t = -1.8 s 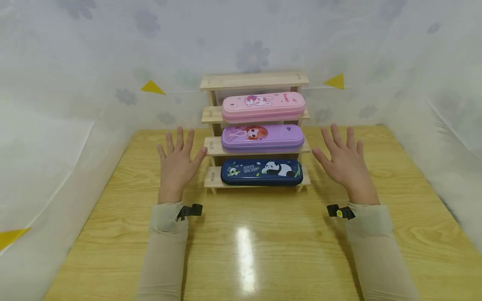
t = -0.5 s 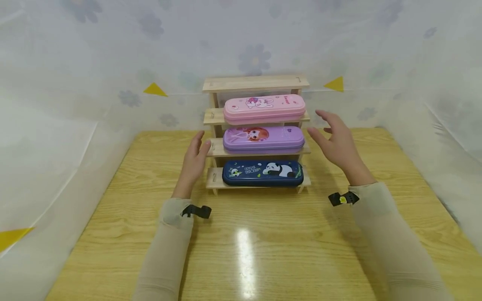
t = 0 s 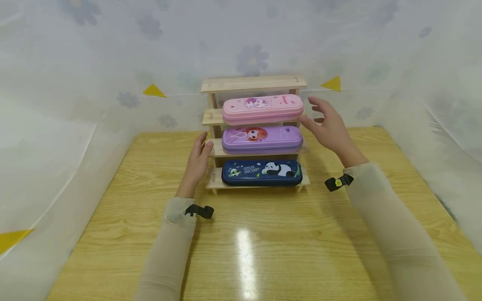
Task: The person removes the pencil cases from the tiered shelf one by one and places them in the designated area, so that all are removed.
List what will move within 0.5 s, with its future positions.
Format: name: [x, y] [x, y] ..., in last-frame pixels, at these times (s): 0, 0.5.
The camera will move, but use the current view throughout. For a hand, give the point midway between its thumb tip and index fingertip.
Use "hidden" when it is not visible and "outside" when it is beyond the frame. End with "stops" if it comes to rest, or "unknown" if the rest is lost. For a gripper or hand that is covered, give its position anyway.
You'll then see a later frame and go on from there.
right hand: [306, 107] [297, 102]

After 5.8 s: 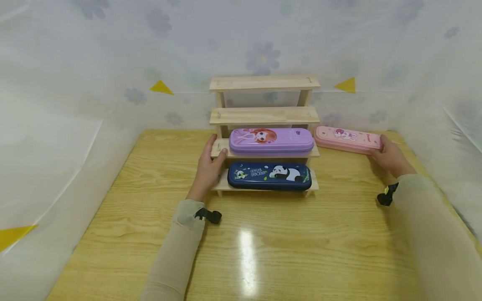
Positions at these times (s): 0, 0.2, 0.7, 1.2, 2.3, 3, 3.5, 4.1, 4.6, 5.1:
right hand: [374, 146] [378, 140] [388, 135] [383, 131] [341, 132] [311, 135] [304, 138] [300, 141] [301, 141] [309, 141]

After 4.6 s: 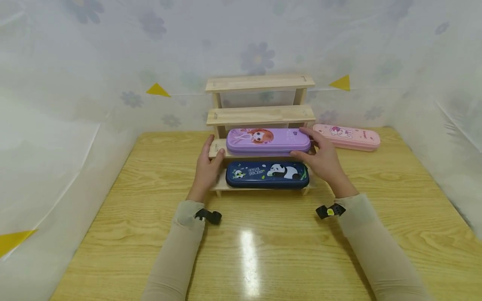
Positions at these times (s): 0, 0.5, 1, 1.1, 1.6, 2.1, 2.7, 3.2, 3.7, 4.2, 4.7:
purple cartoon girl pencil case: [269, 140] [275, 140] [287, 139] [291, 139] [311, 141] [337, 141] [362, 140] [362, 147] [356, 152] [351, 152] [350, 152]
right hand: [297, 140] [306, 139] [320, 139] [324, 139] [345, 142] [372, 146] [397, 148] [397, 153] [387, 151] [379, 151] [381, 152]

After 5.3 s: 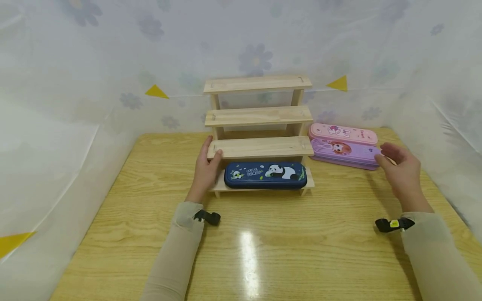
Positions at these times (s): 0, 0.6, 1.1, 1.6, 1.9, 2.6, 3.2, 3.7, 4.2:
right hand: [381, 148] [359, 147] [339, 148] [321, 147] [315, 153] [302, 164] [295, 172] [292, 175] [299, 175]

